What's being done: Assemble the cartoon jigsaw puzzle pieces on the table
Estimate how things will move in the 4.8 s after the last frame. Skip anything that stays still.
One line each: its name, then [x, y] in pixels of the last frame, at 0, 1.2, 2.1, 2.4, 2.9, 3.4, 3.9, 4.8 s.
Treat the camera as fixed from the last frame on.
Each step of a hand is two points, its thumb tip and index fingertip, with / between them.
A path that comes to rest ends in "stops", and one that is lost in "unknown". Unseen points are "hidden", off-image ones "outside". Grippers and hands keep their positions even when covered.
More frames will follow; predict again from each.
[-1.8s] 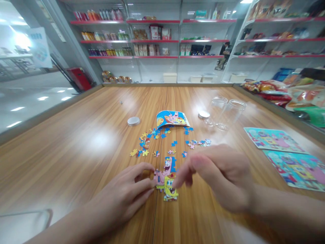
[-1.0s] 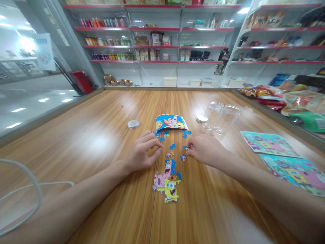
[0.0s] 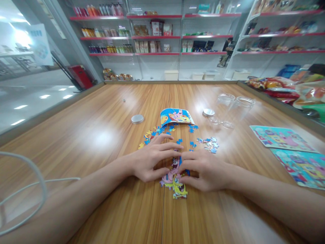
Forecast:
pink jigsaw piece: hidden hidden hidden hidden [175, 183] [176, 193] [168, 192] [171, 187]
left hand: [169, 171]/[183, 159] [172, 189]/[182, 163] [171, 190]/[184, 141] [170, 180]/[186, 147] [169, 179]/[188, 161] [169, 179]/[185, 170] stops
right hand: [182, 180]/[178, 176] [176, 171]/[174, 169] [177, 166]/[177, 167] [177, 169]/[177, 167] [180, 188]/[178, 184] [182, 195]/[182, 195] [173, 194]/[174, 192] [175, 188]/[177, 190]

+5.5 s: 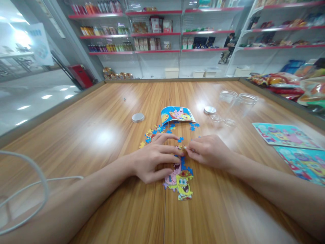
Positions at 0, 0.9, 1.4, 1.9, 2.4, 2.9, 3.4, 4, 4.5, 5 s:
blue, orange and pink jigsaw piece: hidden [163, 150] [163, 148] [165, 148] [166, 148] [168, 148] [170, 156] [174, 162] [173, 164] [173, 166]
left hand: [171, 167]/[182, 163] [149, 128]/[153, 130] [166, 153]/[166, 151] [169, 145]/[161, 145] [167, 149]/[163, 148] [170, 150]/[166, 148] [170, 157]/[170, 157] [175, 159]/[175, 160] [172, 166]/[175, 166] [173, 171]/[174, 167]
right hand: [189, 149]/[196, 153] [192, 148]/[189, 149] [190, 148]/[185, 147] [189, 149]/[185, 149] [188, 150]/[184, 150] [186, 151]/[183, 151] [187, 153]/[183, 153] [185, 168]/[180, 169] stops

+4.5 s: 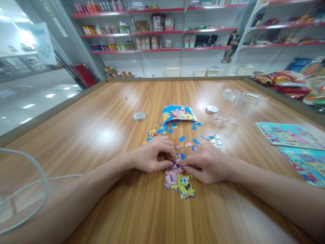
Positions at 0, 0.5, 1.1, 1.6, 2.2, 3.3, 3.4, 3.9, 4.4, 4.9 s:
blue, orange and pink jigsaw piece: [175, 163] [174, 165] [173, 165] [173, 165] [173, 163] [164, 173] [165, 172] [165, 173] [171, 167] hidden
left hand: [174, 165]/[176, 165] [174, 169]/[175, 166] [171, 170]/[175, 168] [172, 168]/[175, 167] [174, 163]/[170, 162] [165, 168]/[155, 170] [166, 171]/[155, 171] [171, 169]/[159, 167] [175, 173]/[174, 172] [175, 173]/[175, 174]
right hand: [187, 167]/[182, 169] [187, 168]/[183, 170] [187, 168]/[184, 170] [187, 168]/[184, 170] [188, 167]/[186, 169] [190, 167]/[188, 169] [190, 167]/[189, 169] [190, 167]/[190, 170] [190, 168]/[194, 170] [191, 168]/[188, 165]

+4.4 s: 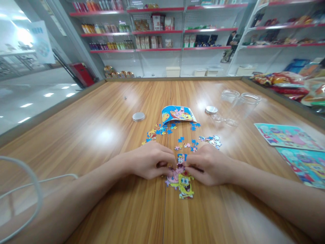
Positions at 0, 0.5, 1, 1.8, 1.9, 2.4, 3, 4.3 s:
pink jigsaw piece: [187, 145] [187, 145] [187, 145] [187, 145] [187, 145] [184, 146] [182, 151] [172, 184]
left hand: [174, 174]/[173, 173] [173, 174]/[173, 175] [173, 175]/[175, 174] [173, 173]/[175, 174] [174, 173]/[176, 174] [171, 157]/[179, 157] [173, 173]/[182, 170] [173, 178]/[179, 172]
right hand: [189, 169]/[193, 171] [189, 168]/[186, 166] [189, 173]/[184, 174] [191, 169]/[189, 171] [193, 160]/[199, 165] [190, 146]/[188, 146] [188, 154]/[187, 156] [186, 185]/[176, 191]

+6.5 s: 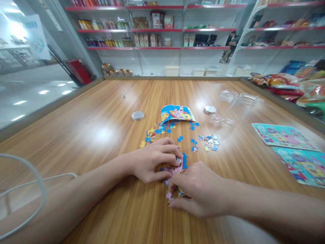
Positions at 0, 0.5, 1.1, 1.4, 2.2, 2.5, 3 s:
pink jigsaw piece: [170, 197] [169, 188] [169, 194] stops
left hand: [171, 175]/[180, 170] [171, 176]/[180, 170] [172, 176]/[179, 171] [173, 176]/[179, 171] [168, 165]/[179, 171] [166, 156]/[179, 159] [160, 140]/[164, 146]
right hand: [174, 203]/[172, 195] [172, 197]/[173, 181] [174, 197]/[181, 198] [175, 191]/[181, 193] [186, 181]/[174, 184] [192, 155]/[188, 160] [189, 161]/[178, 165]

